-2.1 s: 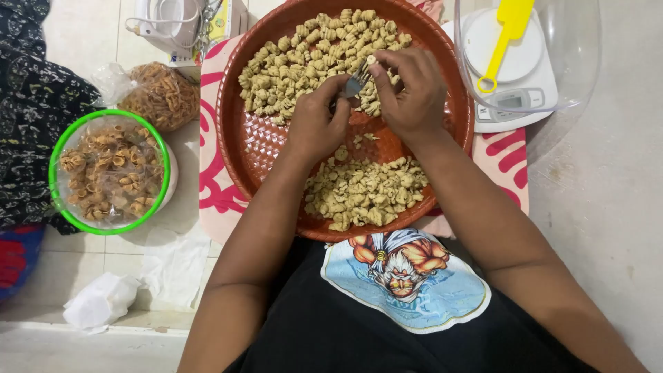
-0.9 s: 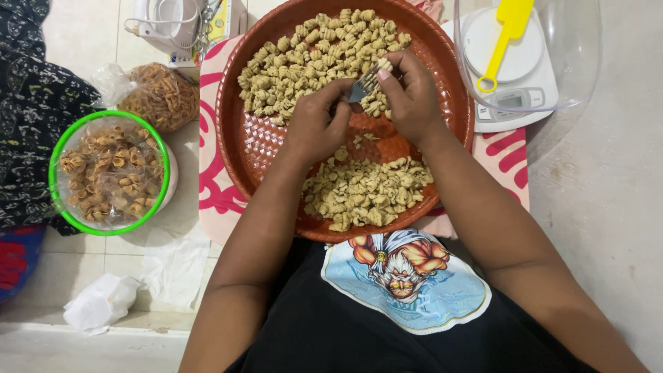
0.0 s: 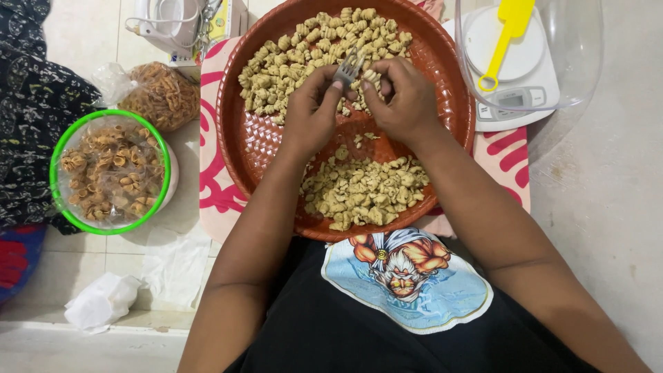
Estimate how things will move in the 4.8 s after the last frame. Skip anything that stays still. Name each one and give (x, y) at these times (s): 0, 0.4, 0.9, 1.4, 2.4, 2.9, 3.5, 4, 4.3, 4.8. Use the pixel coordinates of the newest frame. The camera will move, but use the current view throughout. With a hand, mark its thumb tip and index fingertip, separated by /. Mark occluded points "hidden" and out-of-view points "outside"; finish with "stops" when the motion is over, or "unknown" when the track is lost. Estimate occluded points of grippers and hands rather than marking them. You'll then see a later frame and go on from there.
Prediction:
metal fork: (343, 78) (338, 82) (324, 82) (326, 86) (326, 82) (328, 85) (334, 87) (326, 82) (335, 86) (311, 74)
small ridged dough piece: (371, 77) (363, 81) (353, 87) (361, 84) (358, 79) (359, 81) (365, 83) (358, 78) (360, 81) hidden
left hand: (339, 87)/(348, 73) (353, 91)/(351, 89) (344, 84)/(345, 82) (350, 90)/(350, 85) (353, 89)/(349, 83) (353, 93)/(351, 86) (358, 99)/(356, 86) (351, 90)/(348, 81) (354, 95)/(351, 83) (324, 72)/(319, 59)
right hand: (370, 83)/(373, 72) (359, 98)/(358, 85) (357, 95)/(356, 84) (368, 87)/(366, 89) (367, 89)/(363, 79) (367, 89)/(364, 83) (370, 90)/(366, 84) (367, 88)/(357, 79) (363, 85)/(358, 87) (363, 96)/(365, 97)

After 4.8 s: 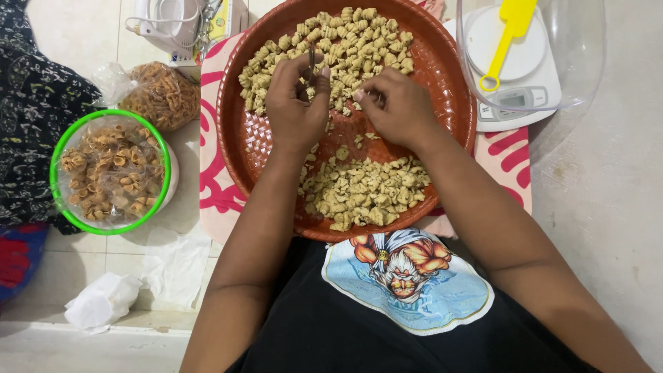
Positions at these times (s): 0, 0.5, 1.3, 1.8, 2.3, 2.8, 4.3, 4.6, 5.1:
metal fork: (311, 75) (310, 72) (320, 82) (329, 72) (346, 79) (340, 100) (333, 101) (331, 95) (339, 106)
small pale dough piece: hidden hidden hidden hidden (369, 82) (368, 83) (368, 100) stops
left hand: (324, 72)/(320, 59) (320, 71)/(310, 51) (331, 74)/(324, 53) (330, 80)/(334, 67) (345, 85)/(350, 79) (356, 93)/(354, 79) (349, 91)/(347, 87) (347, 89)/(345, 86) (356, 101)/(357, 100)
right hand: (363, 96)/(365, 97) (353, 124)/(359, 128) (353, 113)/(354, 111) (362, 101)/(355, 71) (375, 83)/(363, 70) (377, 96)/(369, 77) (385, 103)/(386, 112) (369, 102)/(381, 116) (373, 99)/(371, 101)

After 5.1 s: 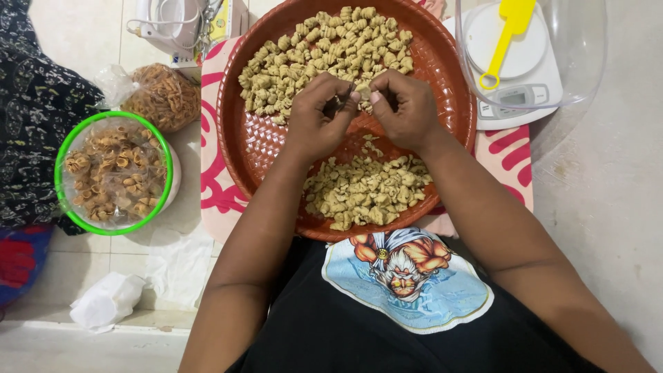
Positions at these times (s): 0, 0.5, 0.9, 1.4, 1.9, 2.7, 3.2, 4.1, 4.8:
metal fork: (338, 105) (338, 106) (345, 109) (336, 103) (340, 103) (343, 104) (345, 109) (335, 104) (315, 96)
small pale dough piece: (365, 96) (364, 94) (364, 99) (364, 97) (365, 87) (367, 84) (366, 83) (364, 78) (353, 90)
left hand: (355, 99)/(356, 98) (358, 93)/(356, 89) (359, 96)/(360, 91) (352, 93)/(358, 96) (356, 89)/(350, 85) (353, 102)/(354, 81) (363, 97)/(359, 86) (357, 88)/(351, 87) (341, 88)/(346, 88)
right hand: (372, 96)/(370, 99) (377, 91)/(369, 100) (371, 95)/(370, 103) (375, 88)/(362, 94) (370, 95)/(362, 83) (377, 83)/(370, 81) (373, 83)/(366, 73) (366, 87)/(369, 80) (361, 98)/(359, 86)

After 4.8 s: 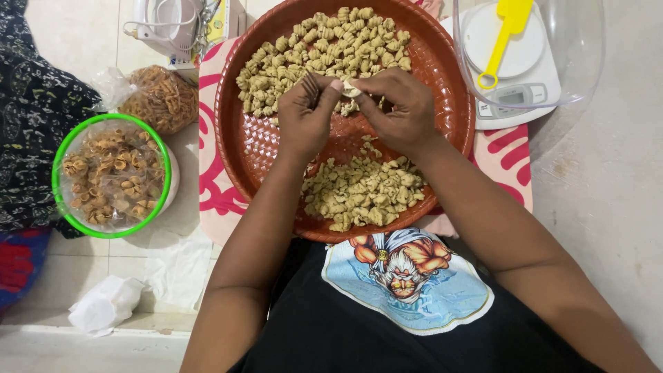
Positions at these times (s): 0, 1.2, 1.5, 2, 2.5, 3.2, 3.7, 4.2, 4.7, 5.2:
metal fork: (312, 95) (336, 107) (329, 110) (326, 97) (330, 106) (327, 106) (324, 106) (325, 112) (339, 112) (342, 113)
small pale dough piece: (350, 89) (359, 83) (357, 83) (352, 83) (356, 84) (358, 89) (358, 90) (358, 90) (372, 88) (373, 86)
left hand: (338, 88)/(343, 88) (351, 88)/(352, 85) (361, 94)/(354, 81) (344, 84)/(348, 78) (353, 86)/(353, 81) (344, 86)/(350, 84) (344, 84)/(344, 65) (355, 99)/(337, 87) (364, 98)/(360, 91) (366, 102)/(363, 91)
right hand: (359, 97)/(356, 85) (368, 85)/(361, 73) (365, 84)/(363, 75) (354, 102)/(356, 76) (361, 87)/(360, 75) (366, 89)/(364, 92) (358, 112)/(362, 114) (364, 96)/(367, 86) (376, 91)/(373, 90) (378, 86)/(368, 85)

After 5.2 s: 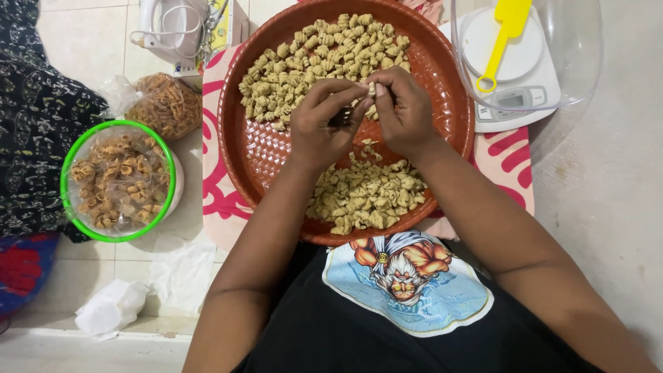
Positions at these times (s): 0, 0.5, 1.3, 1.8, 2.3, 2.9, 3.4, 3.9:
metal fork: (342, 116) (341, 113) (333, 108) (328, 110) (330, 110) (320, 103) (326, 114) (324, 112)
small pale dough piece: (372, 89) (365, 88) (363, 89) (360, 87) (357, 89) (358, 90) (355, 94) (349, 89)
left hand: (366, 104)/(362, 93) (355, 95)/(356, 88) (353, 93)/(356, 91) (353, 92)/(352, 84) (356, 93)/(351, 87) (347, 87)/(340, 80) (357, 97)/(352, 92) (346, 91)/(347, 93)
right hand: (377, 89)/(367, 88) (371, 88)/(361, 89) (370, 86)/(374, 81) (363, 93)/(361, 84) (363, 91)/(359, 78) (371, 89)/(364, 82) (366, 89)/(361, 87) (354, 92)/(354, 83)

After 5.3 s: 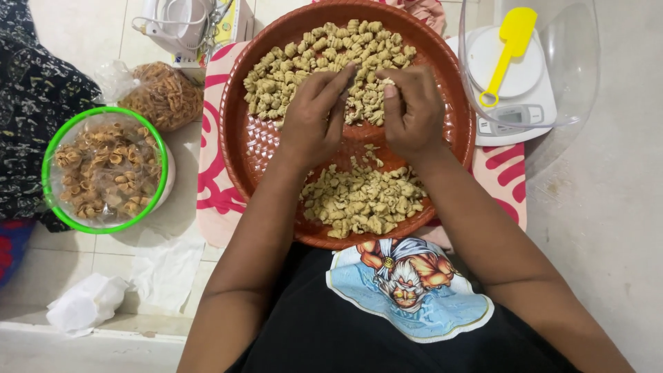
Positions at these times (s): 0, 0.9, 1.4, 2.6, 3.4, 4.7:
metal fork: hidden (352, 105) (355, 105) (355, 102) (362, 119) (363, 116)
small pale dough piece: (386, 84) (380, 100) (387, 81) (376, 88) (380, 107) (380, 115)
left hand: (341, 96)/(355, 65) (340, 106)/(363, 85) (347, 108)/(362, 88) (350, 104)/(357, 107) (358, 117)/(354, 135) (375, 119)/(373, 130)
right hand: (390, 85)/(381, 72) (373, 98)/(378, 91) (390, 84)/(381, 67) (382, 89)/(378, 86) (375, 114)/(377, 87) (387, 94)/(371, 103)

